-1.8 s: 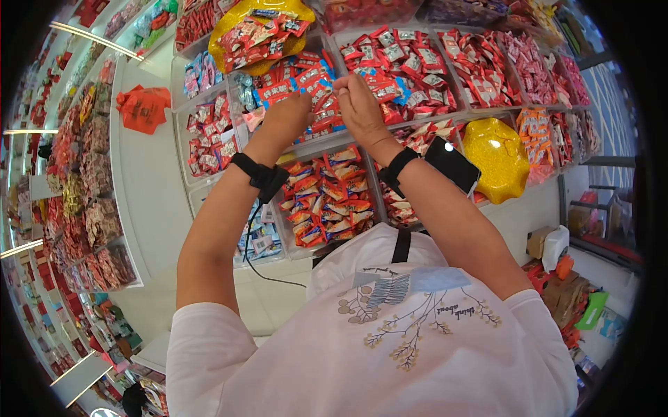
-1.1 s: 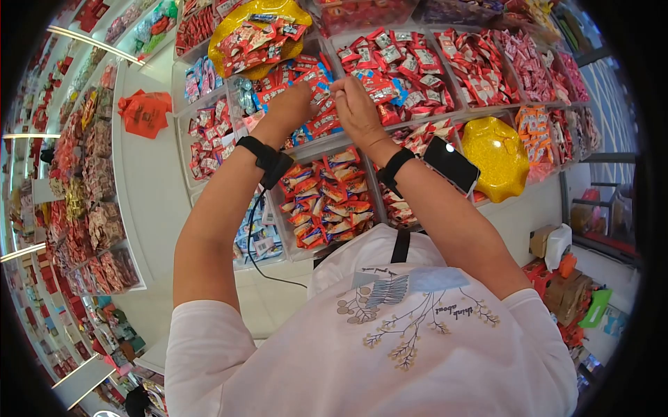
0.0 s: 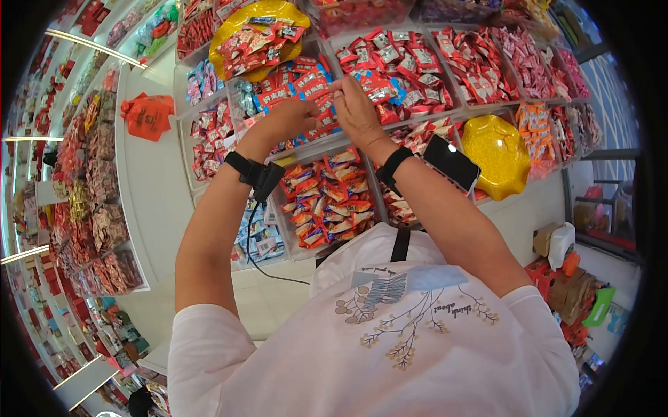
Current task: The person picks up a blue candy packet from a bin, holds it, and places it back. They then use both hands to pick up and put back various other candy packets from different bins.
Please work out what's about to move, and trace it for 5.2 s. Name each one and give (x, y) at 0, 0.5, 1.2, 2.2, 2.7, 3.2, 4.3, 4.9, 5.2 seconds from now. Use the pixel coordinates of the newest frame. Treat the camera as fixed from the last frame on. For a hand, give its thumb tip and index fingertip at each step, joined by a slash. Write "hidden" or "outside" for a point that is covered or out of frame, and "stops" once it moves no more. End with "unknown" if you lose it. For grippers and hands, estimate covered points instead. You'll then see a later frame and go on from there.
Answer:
left hand: (318, 125)/(313, 118) (320, 130)/(320, 123) (314, 119)/(307, 109) (327, 107)/(320, 94) (296, 84)/(287, 66) (306, 91)/(302, 89) (324, 122)/(319, 115) (306, 138)/(305, 133) (306, 136)/(304, 131)
right hand: (338, 92)/(335, 88) (338, 92)/(335, 88) (338, 92)/(335, 89) (338, 92)/(334, 89) (339, 92)/(335, 89) (338, 92)/(334, 90) (336, 93)/(334, 88) (386, 87)/(399, 80) (391, 89)/(399, 82)

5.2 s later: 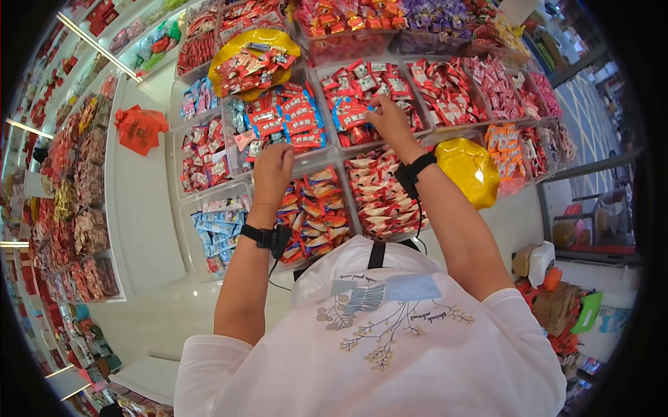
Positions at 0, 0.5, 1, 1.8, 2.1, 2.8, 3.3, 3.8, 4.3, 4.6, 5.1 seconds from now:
red candy packet with blue ends: (354, 115) (356, 116) (291, 124) (268, 133) (267, 136) stops
red candy packet with blue ends: hidden (346, 110) (346, 110) (346, 110) (346, 110) (346, 112) (350, 106) (312, 99) (270, 135) stops
left hand: (290, 151)/(288, 147) (290, 150)/(288, 147) (268, 129)/(273, 123) (259, 138)/(254, 132) (259, 139)/(251, 132) (251, 134)/(249, 136) (251, 135)/(252, 136) (265, 131)/(271, 134) (259, 136)/(256, 133) (262, 150)/(259, 145) (261, 149)/(260, 144)
right hand: (366, 113)/(374, 107) (375, 105)/(380, 106) (307, 111)/(310, 111) (290, 149)/(282, 139) (282, 153)/(284, 146) (356, 110)/(357, 97) (364, 118)/(366, 105) (327, 104)/(330, 107) (288, 137)/(290, 136) (296, 139)/(296, 137) (296, 138)/(296, 137)

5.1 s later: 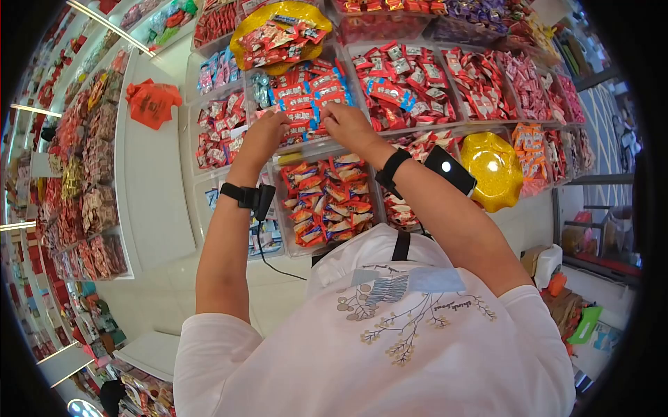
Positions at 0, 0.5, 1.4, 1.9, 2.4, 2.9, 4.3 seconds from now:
red candy packet with blue ends: (390, 92) (390, 92) (390, 92) (383, 89) (386, 72) (319, 105) (297, 125)
left hand: (286, 127)/(285, 122) (287, 123)/(281, 119) (292, 126)/(283, 134) (292, 125)/(282, 133) (289, 124)/(284, 124) (316, 115)/(316, 116) (286, 134)/(283, 132)
right hand: (326, 117)/(325, 117) (326, 119)/(326, 117) (353, 96)/(351, 92) (393, 99)/(399, 87) (391, 81)/(393, 84) (328, 113)/(326, 114) (349, 101)/(349, 97)

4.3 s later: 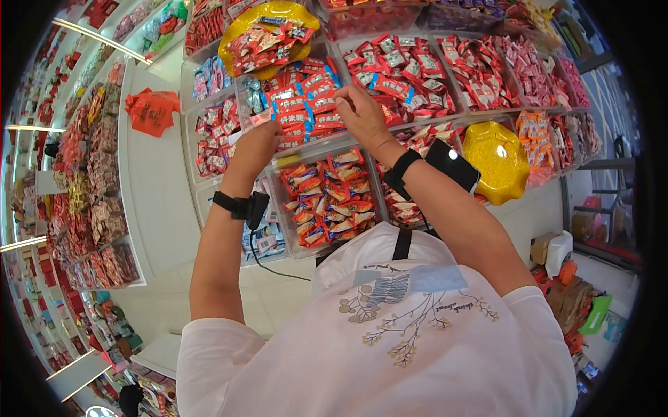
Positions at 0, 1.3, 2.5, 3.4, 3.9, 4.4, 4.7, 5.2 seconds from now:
left hand: (280, 139)/(277, 136) (313, 78)/(309, 62) (296, 89)/(291, 78) (303, 79)/(302, 63) (304, 77)/(308, 62) (304, 83)/(304, 74) (305, 77)/(308, 68) (305, 76)/(306, 68)

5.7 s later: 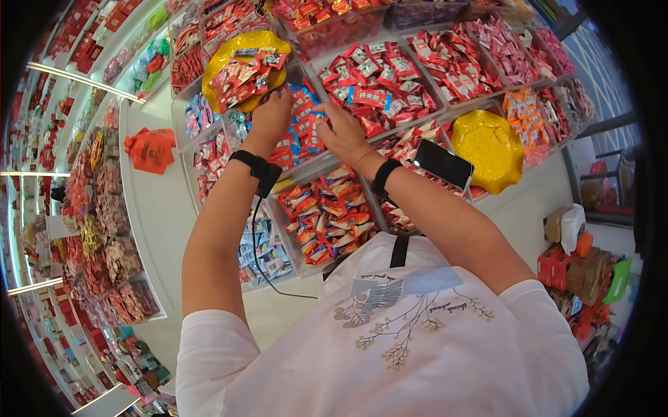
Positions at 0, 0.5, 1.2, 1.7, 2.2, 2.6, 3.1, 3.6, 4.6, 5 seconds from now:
left hand: (285, 109)/(288, 97) (284, 101)/(282, 91) (291, 140)/(288, 137) (249, 132)/(247, 128) (277, 139)/(276, 132) (260, 131)/(256, 126) (253, 133)/(250, 130) (267, 136)/(256, 130) (260, 139)/(260, 135) (260, 140)/(258, 132)
right hand: (320, 122)/(318, 110) (322, 116)/(323, 106) (327, 121)/(326, 115) (324, 124)/(318, 116) (299, 133)/(295, 122) (303, 120)/(304, 113) (307, 117)/(304, 110) (306, 116)/(303, 108) (281, 110)/(278, 110) (282, 116)/(277, 114)

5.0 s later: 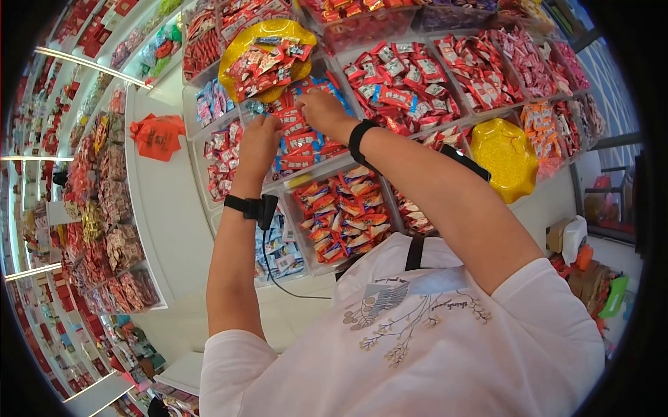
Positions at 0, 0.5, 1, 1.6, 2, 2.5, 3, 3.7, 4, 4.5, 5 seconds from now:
left hand: (280, 134)/(278, 125) (285, 133)/(279, 113) (287, 133)/(279, 115) (286, 134)/(292, 123) (276, 136)/(276, 124) (291, 144)/(287, 136) (305, 144)/(301, 134) (293, 130)/(290, 123) (295, 134)/(292, 126) (289, 137)/(287, 129) (299, 150)/(296, 143)
right hand: (304, 110)/(299, 106) (332, 131)/(328, 131) (336, 139)/(335, 139) unknown

